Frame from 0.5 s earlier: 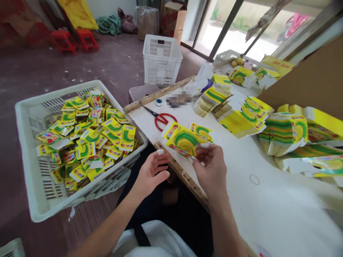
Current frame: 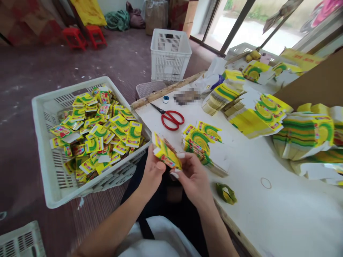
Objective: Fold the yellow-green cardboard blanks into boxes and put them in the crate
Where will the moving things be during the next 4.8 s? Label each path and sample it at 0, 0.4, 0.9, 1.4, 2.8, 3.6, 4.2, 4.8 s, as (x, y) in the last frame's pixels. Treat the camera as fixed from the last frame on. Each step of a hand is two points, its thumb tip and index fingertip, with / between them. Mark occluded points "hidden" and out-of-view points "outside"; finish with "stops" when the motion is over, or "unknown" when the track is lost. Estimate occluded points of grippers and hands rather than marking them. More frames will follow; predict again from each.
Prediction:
yellow-green cardboard box: (167, 153) (173, 160) (183, 172) (176, 171) hidden hidden hidden hidden
yellow-green cardboard box: hidden hidden hidden hidden (185, 145) (179, 161) (185, 180) (171, 168)
left hand: (161, 157)/(166, 149) (155, 158)/(149, 132) (181, 182)/(183, 157) (175, 174)/(176, 153) (172, 163)/(172, 150) (153, 155)/(156, 139) (180, 189)/(187, 167) (171, 180)/(172, 159)
right hand: (171, 170)/(174, 159) (195, 167)/(183, 166) (184, 163)/(184, 145) (181, 172)/(175, 156) (191, 161)/(201, 149) (198, 169)/(186, 166) (183, 169)/(178, 152) (180, 175)/(173, 159)

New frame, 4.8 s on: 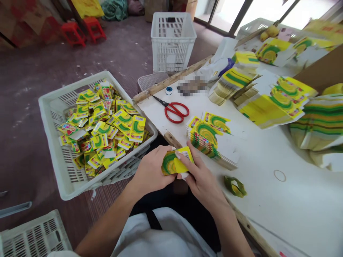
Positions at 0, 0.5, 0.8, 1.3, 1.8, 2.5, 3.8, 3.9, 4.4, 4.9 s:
yellow-green cardboard box: (176, 162) (148, 132) (97, 107) hidden hidden hidden hidden hidden hidden hidden
yellow-green cardboard box: hidden hidden (209, 133) (206, 136) (165, 156) (172, 163) (178, 169) (178, 165) hidden hidden
yellow-green cardboard box: hidden hidden hidden hidden hidden hidden hidden hidden (210, 134) (157, 157)
left hand: (176, 173)/(177, 153) (155, 147)/(151, 135) (146, 135)/(147, 136) (184, 163)/(180, 151) unknown
right hand: (186, 169)/(178, 152) (196, 157)/(210, 136) (216, 147)/(217, 137) (208, 152)/(221, 142) (168, 177)/(176, 162) (197, 169)/(184, 172) (185, 177)/(176, 170) (183, 175)/(180, 163) (214, 148)/(217, 139) (165, 182)/(172, 164)

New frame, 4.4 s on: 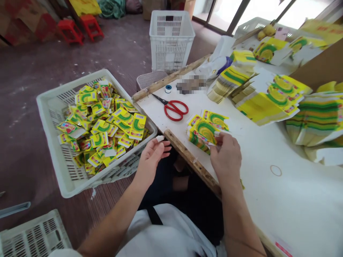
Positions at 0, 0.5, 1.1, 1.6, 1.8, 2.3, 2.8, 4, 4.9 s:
yellow-green cardboard box: (207, 131) (155, 153) (182, 149) (184, 164) (184, 170) (177, 158) (181, 161) (112, 101) (112, 101)
yellow-green cardboard box: hidden hidden hidden hidden hidden hidden hidden (168, 155) (186, 158)
left hand: (162, 142)/(161, 138) (159, 147)/(168, 149) (169, 156)/(158, 133) (186, 177)/(183, 151) (182, 179)/(186, 160) (171, 168)/(173, 150) (183, 174)/(178, 150) (164, 159)/(171, 154) (193, 177)/(180, 148)
right hand: (212, 144)/(214, 135) (164, 177)/(171, 160) (199, 159)/(190, 157) (186, 161)/(191, 142) (182, 163)/(179, 145) (185, 164)/(177, 149) (180, 171)/(192, 141) (171, 172)/(174, 158) (194, 162)/(199, 140)

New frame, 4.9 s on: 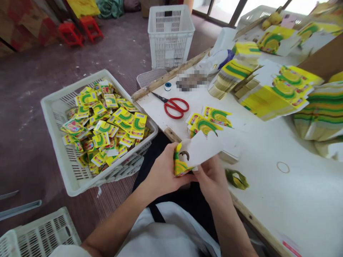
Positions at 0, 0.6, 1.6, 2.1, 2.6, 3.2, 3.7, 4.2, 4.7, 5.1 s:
yellow-green cardboard box: (188, 156) (187, 156) (180, 160) (182, 163) (147, 131) hidden hidden hidden hidden hidden
yellow-green cardboard box: hidden hidden hidden hidden hidden (208, 126) (205, 127) (206, 128) (164, 148) (157, 152)
left hand: (195, 174)/(181, 146) (187, 168)/(182, 140) (181, 173)/(181, 152) (183, 176)/(184, 148) (157, 141)/(135, 122) (179, 151)/(167, 134) (182, 152)/(177, 141) (181, 154)/(176, 146) (166, 144)/(173, 137) (151, 145)/(165, 148)
right hand: (195, 160)/(201, 137) (194, 155)/(186, 144) (185, 169)/(174, 164) (192, 170)/(179, 168) (202, 151)/(209, 133) (215, 143)/(223, 132) (211, 146)/(213, 134) (215, 147)/(215, 135) (178, 170)/(183, 157) (164, 179)/(169, 162)

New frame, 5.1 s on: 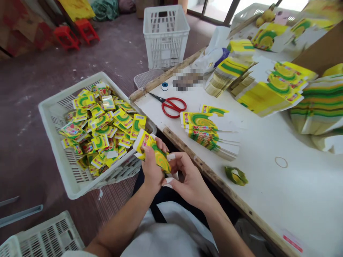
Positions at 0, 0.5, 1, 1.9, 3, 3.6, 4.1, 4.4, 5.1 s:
yellow-green cardboard box: (154, 152) (179, 146) (182, 154) (181, 160) (179, 159) (179, 157) (181, 160) (179, 158) (178, 157)
left hand: (148, 145)/(162, 148) (157, 144)/(157, 136) (189, 171)/(178, 146) (186, 170)/(182, 149) (182, 170)/(179, 147) (183, 166)/(179, 145) (186, 172)/(182, 148) (183, 170)/(181, 148) (181, 168)/(180, 146)
right hand: (163, 178)/(167, 162) (196, 156)/(189, 154) (188, 160)/(200, 133) (177, 165)/(172, 145) (181, 168)/(175, 167) (179, 166)/(174, 156) (182, 165)/(179, 167) (181, 169)/(174, 165) (179, 168)/(173, 161)

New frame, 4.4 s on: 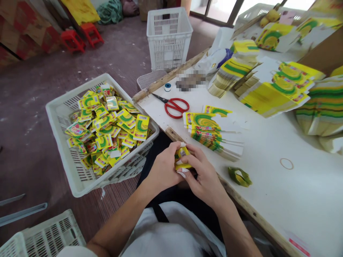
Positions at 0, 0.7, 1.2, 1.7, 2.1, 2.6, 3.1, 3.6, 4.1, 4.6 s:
left hand: (186, 170)/(184, 147) (184, 167)/(183, 146) (183, 168)/(185, 146) (184, 168)/(185, 147) (185, 172)/(183, 149) (183, 172)/(180, 149) (175, 153)/(159, 139) (175, 151)/(161, 139) (177, 148)/(168, 139) (121, 119)/(112, 118)
right hand: (184, 168)/(177, 165) (182, 167)/(176, 161) (182, 168)/(176, 161) (183, 167)/(177, 163) (184, 164)/(180, 161) (186, 167)/(180, 165) (193, 161)/(187, 154) (193, 160)/(185, 154) (190, 162)/(198, 149) (220, 135)/(220, 125)

